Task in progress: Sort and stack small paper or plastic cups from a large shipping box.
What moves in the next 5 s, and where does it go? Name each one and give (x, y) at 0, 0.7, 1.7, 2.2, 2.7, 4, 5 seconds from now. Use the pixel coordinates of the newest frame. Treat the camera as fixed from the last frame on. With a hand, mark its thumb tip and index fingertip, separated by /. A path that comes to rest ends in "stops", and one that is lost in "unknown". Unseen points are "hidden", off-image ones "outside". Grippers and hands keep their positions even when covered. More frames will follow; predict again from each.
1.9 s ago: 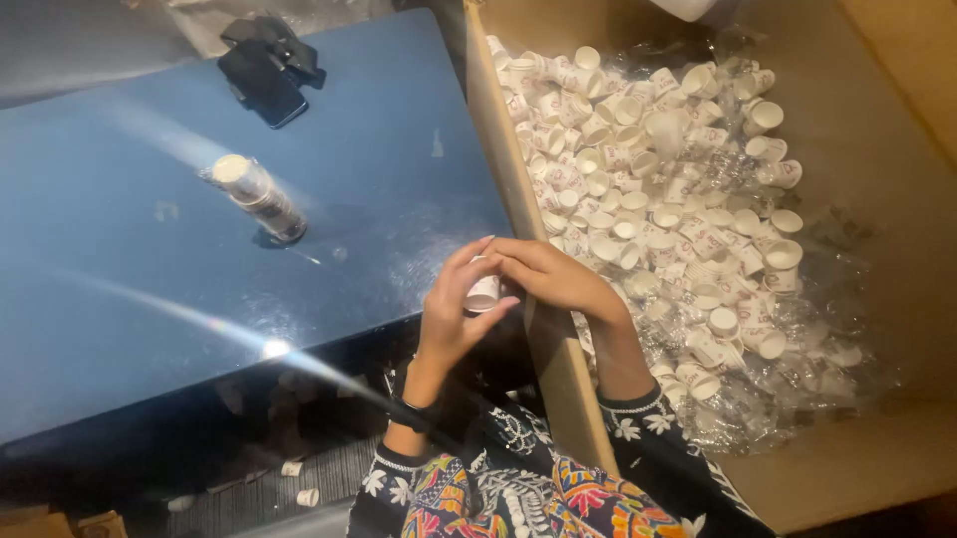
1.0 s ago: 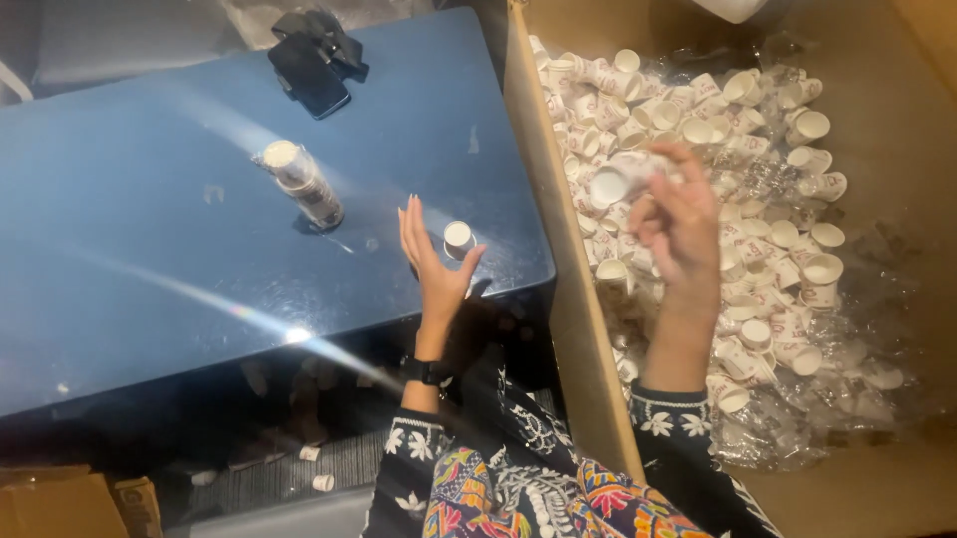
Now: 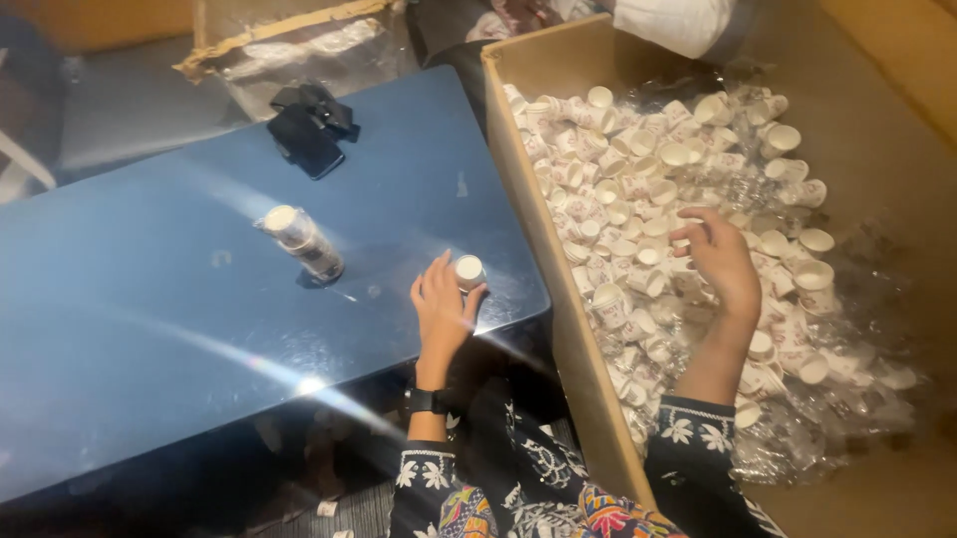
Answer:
short stack of white paper cups: (470, 273) (478, 273) (487, 261) (498, 275) (499, 273) (502, 286) (486, 269)
white paper cup: hidden (635, 232) (488, 251) hidden hidden hidden hidden
white paper cup: hidden hidden hidden hidden (663, 249) (504, 274) hidden
left hand: (484, 288)/(456, 262) (483, 293)/(460, 265) (508, 259)/(486, 226) (520, 284)/(498, 265) (521, 285)/(500, 261) (515, 288)/(505, 250) (502, 271)/(489, 251)
right hand: (691, 226)/(680, 213) (634, 211)/(623, 208) (507, 266)/(506, 247) (625, 241)/(627, 238) (644, 253)/(653, 252) (519, 290)/(512, 281) (639, 272)/(653, 269)

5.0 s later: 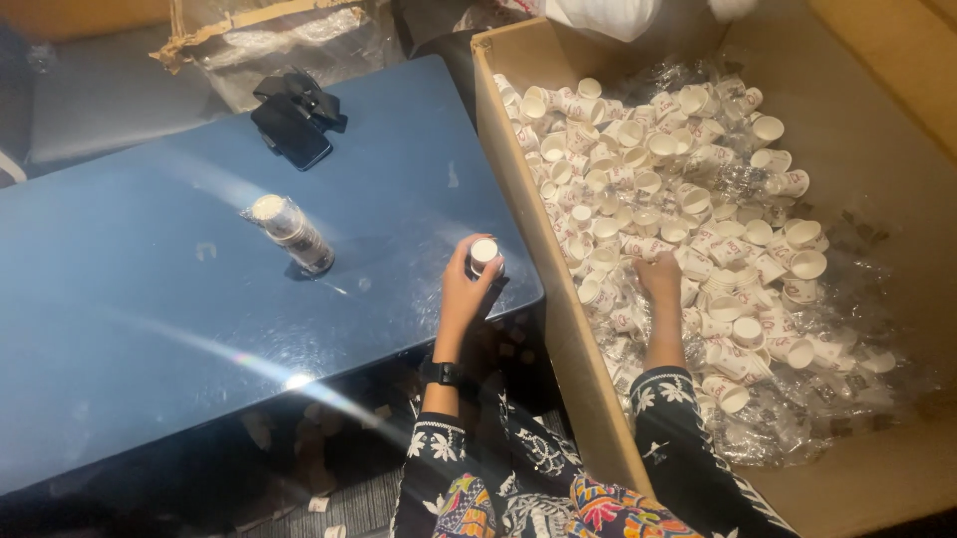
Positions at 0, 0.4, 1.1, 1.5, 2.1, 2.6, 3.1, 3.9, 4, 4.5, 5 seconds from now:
short stack of white paper cups: (483, 257) (483, 259) (487, 262) (487, 262) (485, 269) (486, 262) (486, 263) (492, 275) (494, 278) (517, 266) (515, 262)
white paper cup: (646, 250) (628, 259) (683, 189) (599, 196) (484, 253) hidden hidden hidden hidden hidden hidden
white paper cup: hidden hidden hidden hidden hidden hidden (603, 246) (494, 264) (495, 268) hidden hidden
left hand: (499, 259)/(486, 239) (500, 261)/(486, 240) (506, 264)/(491, 243) (506, 265)/(491, 244) (511, 273)/(492, 242) (509, 269)/(490, 245) (509, 268)/(490, 246) (509, 282)/(487, 234) (512, 280)/(490, 232) (533, 283)/(517, 251) (530, 279)/(515, 246)
right hand: (635, 258)/(649, 254) (610, 260)/(627, 247) (677, 202)/(710, 178) (594, 208)/(611, 171) (500, 277)/(492, 243) (563, 219)/(553, 208) (591, 249)/(600, 235) (527, 281)/(482, 236) (532, 283)/(479, 242) (604, 224)/(605, 201) (619, 255)/(642, 237)

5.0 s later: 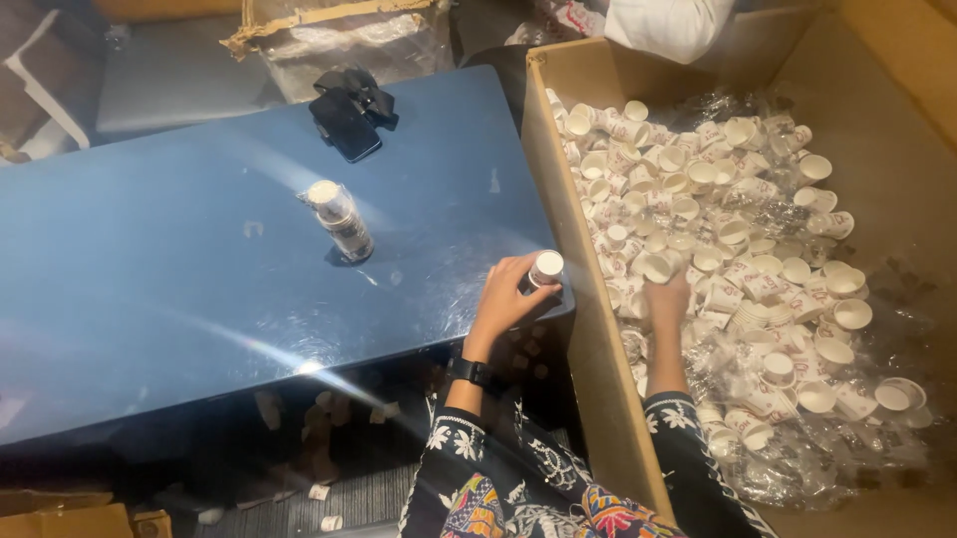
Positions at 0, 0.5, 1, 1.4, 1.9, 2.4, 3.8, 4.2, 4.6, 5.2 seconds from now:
short stack of white paper cups: (544, 271) (544, 273) (533, 274) (532, 264) (532, 268) (535, 277) (527, 260) (532, 261) (537, 261) (533, 270)
white paper cup: (655, 269) (618, 216) (538, 263) hidden hidden hidden hidden hidden hidden hidden
white paper cup: hidden hidden hidden hidden (645, 229) (531, 249) hidden hidden hidden hidden
white paper cup: hidden hidden hidden hidden hidden hidden hidden hidden (557, 242) (528, 263)
left hand: (558, 289)/(546, 255) (558, 292)/(544, 258) (546, 288)/(537, 250) (548, 279)/(531, 247) (549, 285)/(530, 251) (546, 297)/(533, 268) (541, 279)/(524, 243) (548, 280)/(530, 244) (548, 279)/(535, 245) (531, 286)/(527, 263)
right hand: (642, 278)/(665, 264) (609, 227)/(637, 214) (547, 270)/(549, 260) (680, 299)/(677, 282) (624, 235)/(630, 214) (544, 268)/(550, 238) (626, 358)/(620, 347) (632, 321)/(636, 299) (557, 253)/(547, 220) (524, 284)/(515, 247)

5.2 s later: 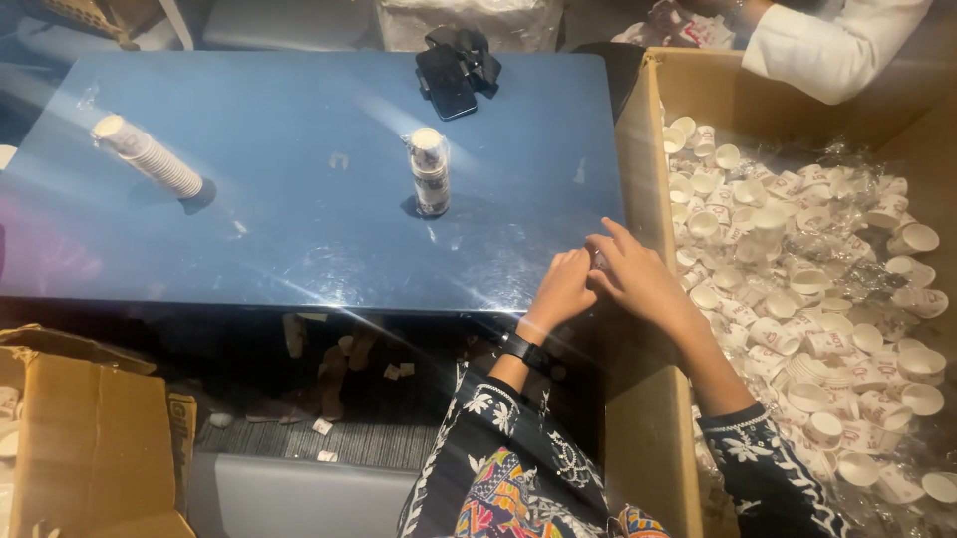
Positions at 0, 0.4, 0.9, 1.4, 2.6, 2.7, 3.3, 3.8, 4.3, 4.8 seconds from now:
short stack of white paper cups: (595, 269) (613, 259) (614, 267) (603, 267) (597, 261) stops
white paper cup: hidden hidden hidden hidden hidden (660, 303) (725, 247) (730, 220) hidden hidden
left hand: (589, 283)/(591, 260) (626, 285)/(610, 241) (627, 292)/(613, 247) (615, 291)/(602, 248) (609, 287)/(597, 245) stops
right hand: (592, 276)/(594, 238) (704, 307)/(702, 290) (681, 487)/(660, 462) (736, 321)/(766, 297) (679, 276)/(683, 271) (651, 306)/(651, 306) (749, 248)/(742, 235) (713, 232)/(754, 202) (655, 246)/(654, 228) (647, 318)/(658, 326)

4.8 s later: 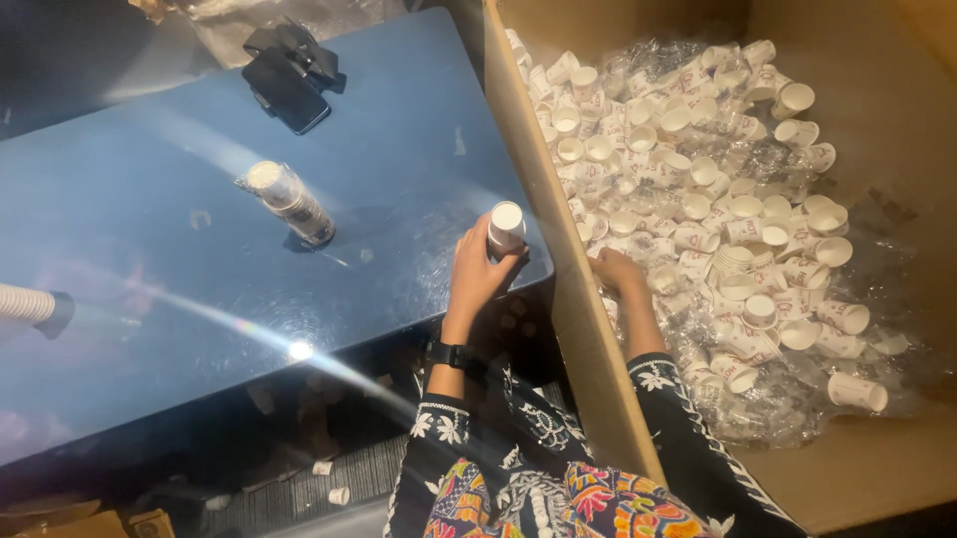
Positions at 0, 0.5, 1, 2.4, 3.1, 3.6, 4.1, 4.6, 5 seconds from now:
short stack of white paper cups: (505, 229) (502, 229) (505, 228) (499, 249) (506, 227) (504, 222) (504, 218) (509, 224) (509, 227)
white paper cup: hidden (613, 202) (613, 183) (499, 241) hidden hidden hidden hidden hidden
right hand: (587, 256)/(600, 260) (609, 208)/(607, 183) (641, 150)/(649, 175) (500, 249)/(486, 230) (613, 192)/(608, 175) (620, 229)/(629, 228) (609, 210)/(609, 205) (573, 213)/(565, 193) (580, 227)/(567, 219)

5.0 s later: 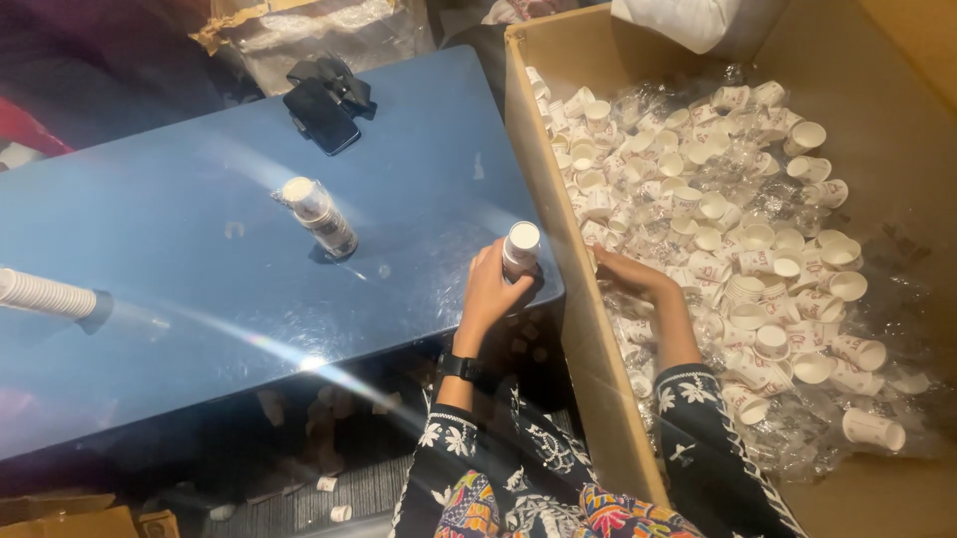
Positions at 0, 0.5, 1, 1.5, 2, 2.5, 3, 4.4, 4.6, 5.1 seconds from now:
short stack of white paper cups: (520, 250) (522, 252) (522, 254) (519, 270) (518, 253) (517, 254) (520, 254) stops
white paper cup: (592, 259) (601, 235) (557, 218) (520, 255) hidden hidden hidden hidden hidden hidden
white paper cup: hidden hidden hidden hidden hidden hidden hidden hidden (616, 251) (567, 218)
right hand: (590, 252)/(578, 244) (598, 251)/(588, 220) (566, 208)/(579, 188) (536, 259)/(511, 233) (609, 221)/(598, 209) (576, 283)/(582, 266) (580, 268)/(583, 242) (588, 284)/(578, 293) (610, 253)/(606, 243) (579, 222)/(571, 198)

